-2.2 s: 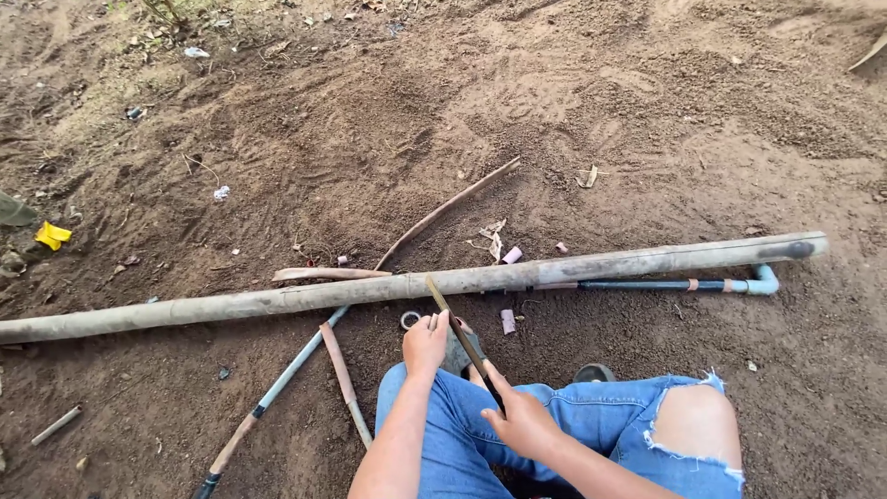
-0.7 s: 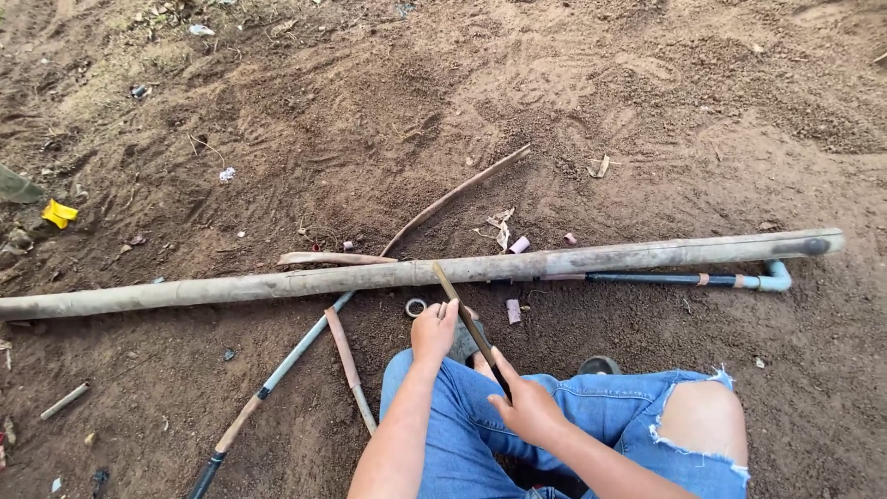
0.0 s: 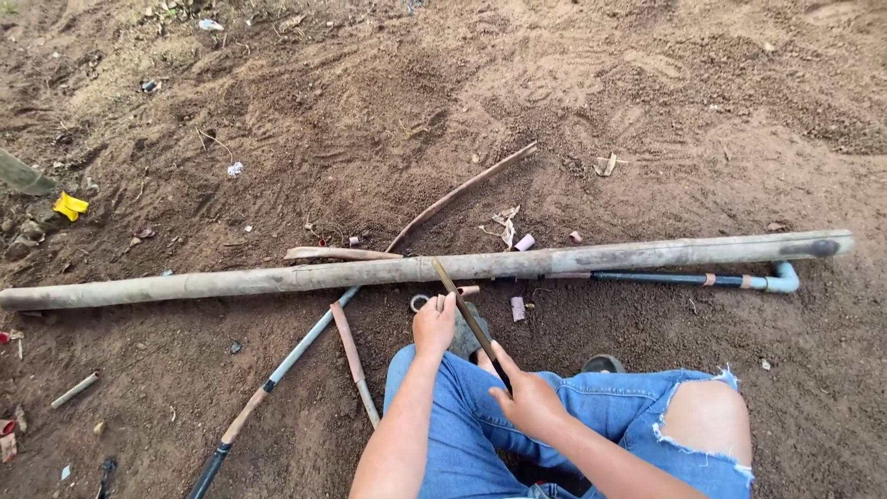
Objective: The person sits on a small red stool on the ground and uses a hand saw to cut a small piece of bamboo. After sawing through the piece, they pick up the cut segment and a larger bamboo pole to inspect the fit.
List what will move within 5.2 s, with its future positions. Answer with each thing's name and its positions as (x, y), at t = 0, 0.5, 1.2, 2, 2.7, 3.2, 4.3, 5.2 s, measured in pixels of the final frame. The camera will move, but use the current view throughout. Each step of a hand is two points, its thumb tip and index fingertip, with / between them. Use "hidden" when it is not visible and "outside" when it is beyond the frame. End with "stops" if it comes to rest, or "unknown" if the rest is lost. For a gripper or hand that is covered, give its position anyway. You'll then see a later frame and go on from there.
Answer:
hand saw with black handle: (474, 327) (510, 347) (509, 369) (477, 336) (462, 337) (458, 352) (480, 334) (457, 354)
short tan tube piece with red inside: (453, 295) (445, 302) (457, 310) (456, 317) (445, 314) (437, 316) (460, 304) (437, 330)
short tan tube offcut with red inside: hidden hidden hidden (470, 305) (459, 310) (448, 303) (476, 299) (453, 323)
left hand: (451, 297)/(450, 315) (432, 297)/(449, 310) (460, 314)/(458, 308) (462, 325)/(448, 304) (481, 314)/(437, 301) (442, 313)/(431, 302) (441, 324)/(436, 305) (414, 313)/(448, 305)
right hand: (496, 394)/(499, 341) (533, 431)/(540, 373) (543, 414)/(522, 394) (501, 403)/(492, 376) (479, 405)/(467, 386) (470, 414)/(458, 392) (491, 400)/(480, 390) (483, 432)/(478, 396)

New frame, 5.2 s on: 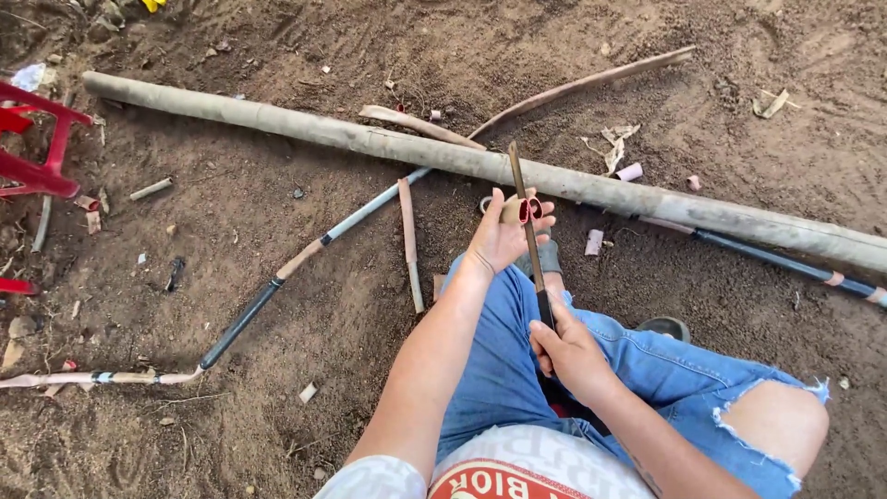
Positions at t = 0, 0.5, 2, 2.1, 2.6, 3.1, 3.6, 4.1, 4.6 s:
hand saw with black handle: (532, 243) (524, 246) (550, 272) (579, 277) (549, 261) (550, 261) (575, 285) (587, 297) (599, 302)
short tan tube piece with red inside: (514, 211) (503, 209) (500, 213) (499, 216) (505, 220) (510, 220) (512, 223) (518, 221) (523, 226)
short tan tube offcut with red inside: (534, 208) (521, 209) (512, 214) (512, 216) (521, 219) (524, 220) (527, 224) (528, 230) (533, 234)
left hand: (495, 185)/(534, 187) (493, 187)/(503, 194) (486, 199)/(496, 199) (485, 200)/(498, 204) (500, 202)/(517, 210) (505, 201)/(520, 209) (507, 203)/(522, 211) (513, 200)/(524, 211) (515, 202)/(529, 215)
right hand: (537, 324)/(540, 290) (525, 327)/(522, 289) (568, 357)/(560, 326) (587, 359)/(580, 319) (574, 358)/(563, 325) (573, 357)/(563, 325) (611, 375)/(607, 331) (639, 395)/(634, 346) (660, 404)/(651, 353)

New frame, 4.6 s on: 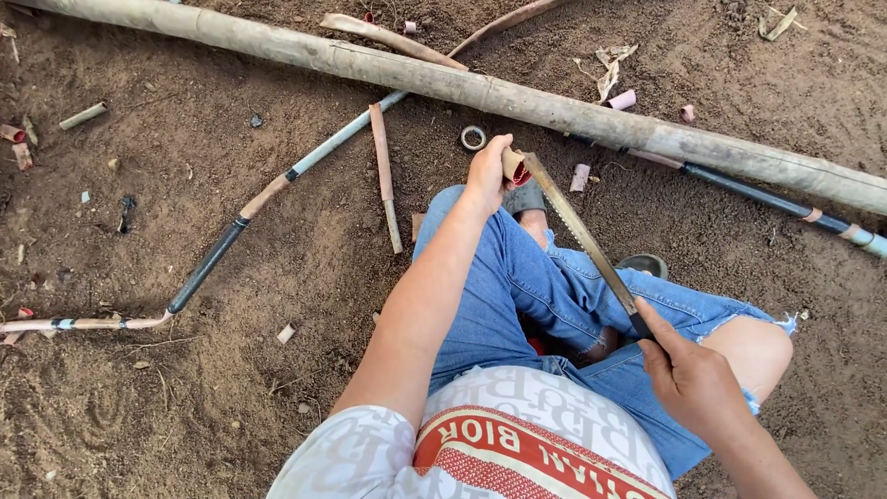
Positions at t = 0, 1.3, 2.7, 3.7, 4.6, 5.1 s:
hand saw with black handle: (592, 249) (565, 265) (557, 275) (581, 253) (568, 266) (569, 263)
short tan tube offcut with red inside: (523, 173) (523, 177) (516, 168) (516, 165) (514, 165) (508, 154)
left hand: (503, 137)/(519, 152) (507, 144)/(517, 156) (499, 145)/(509, 152) (498, 147)/(510, 159) (494, 144)/(507, 152) (486, 140)/(500, 144)
right hand: (647, 351)/(642, 301) (613, 370)/(608, 319) (598, 366)/(594, 322) (643, 355)/(636, 308) (620, 359)/(613, 314) (609, 359)/(608, 310)

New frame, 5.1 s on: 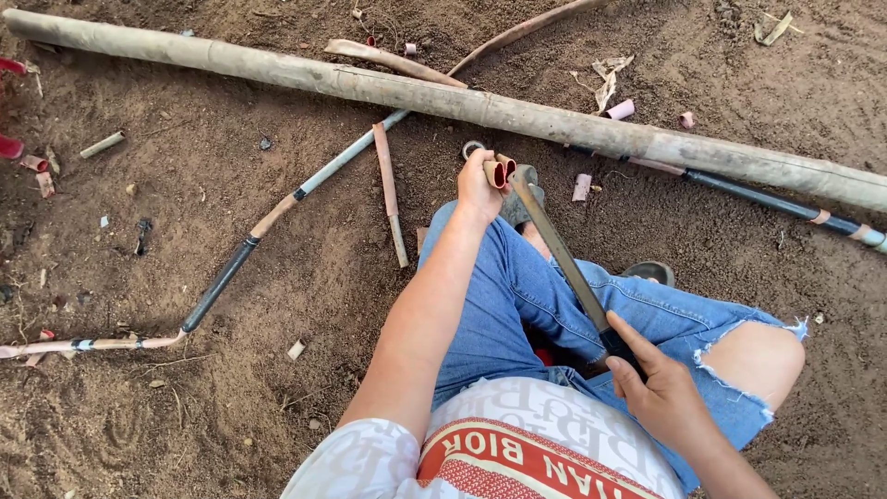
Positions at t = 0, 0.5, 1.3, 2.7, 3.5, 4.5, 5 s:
hand saw with black handle: (570, 270) (569, 257) (546, 272) (579, 257) (576, 253) (580, 194) (552, 211)
short tan tube piece with red inside: (493, 173) (498, 176) (481, 173) (504, 171) (513, 174) (402, 259) (432, 262)
short tan tube offcut with red inside: (507, 165) (511, 170) (495, 167) (511, 156) (571, 162) (562, 167) (562, 167)
left hand: (485, 152)/(498, 155) (489, 154)/(504, 158) (474, 151)/(480, 149) (497, 165)/(491, 152) (525, 188)/(521, 161) (414, 272)/(397, 240) (446, 262)/(424, 236)
right hand: (612, 366)/(610, 317) (627, 362)/(620, 312) (592, 362)/(581, 318) (594, 353)/(608, 298) (586, 339)/(598, 292) (598, 300)/(612, 250) (579, 311)/(587, 260)

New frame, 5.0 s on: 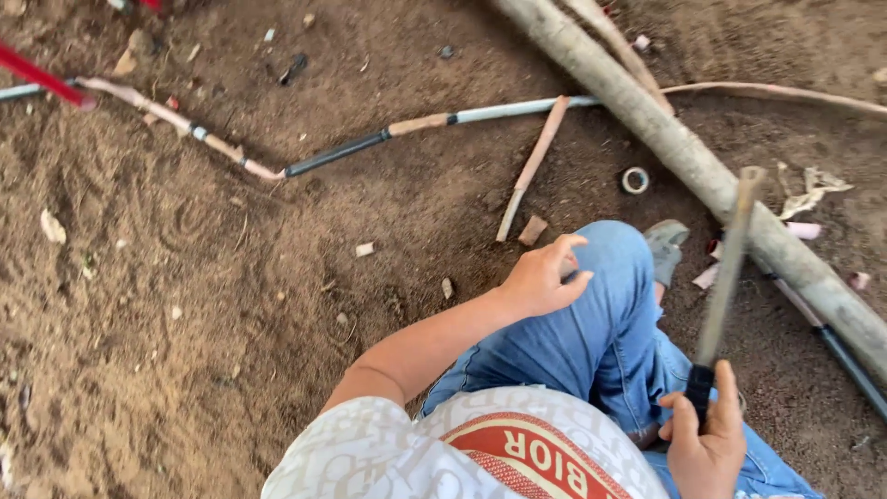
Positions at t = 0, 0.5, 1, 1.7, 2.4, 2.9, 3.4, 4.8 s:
hand saw with black handle: (721, 298) (676, 304) (700, 303) (782, 333) (753, 330) (756, 348) (728, 357) (795, 247)
short tan tube piece with red inside: (567, 268) (584, 251) (593, 268) (558, 290) (489, 284) (475, 274) (473, 284) (473, 284)
pink and grey pipe length: (532, 166) (532, 166) (532, 166) (532, 166) (532, 166) (532, 166) (568, 166) (823, 137)
left hand: (584, 276)/(579, 240) (610, 263)/(604, 249) (616, 256)/(618, 239) (580, 309)/(570, 306) (502, 294)/(499, 293) (485, 286)/(475, 268) (524, 222)/(516, 217) (657, 209)/(674, 202)
right hand: (682, 405)/(724, 365) (653, 413)/(689, 378) (664, 413)/(703, 379) (717, 450)/(766, 425) (704, 439)/(749, 412) (705, 454)/(751, 427) (678, 453)/(722, 422) (761, 361)/(802, 338)

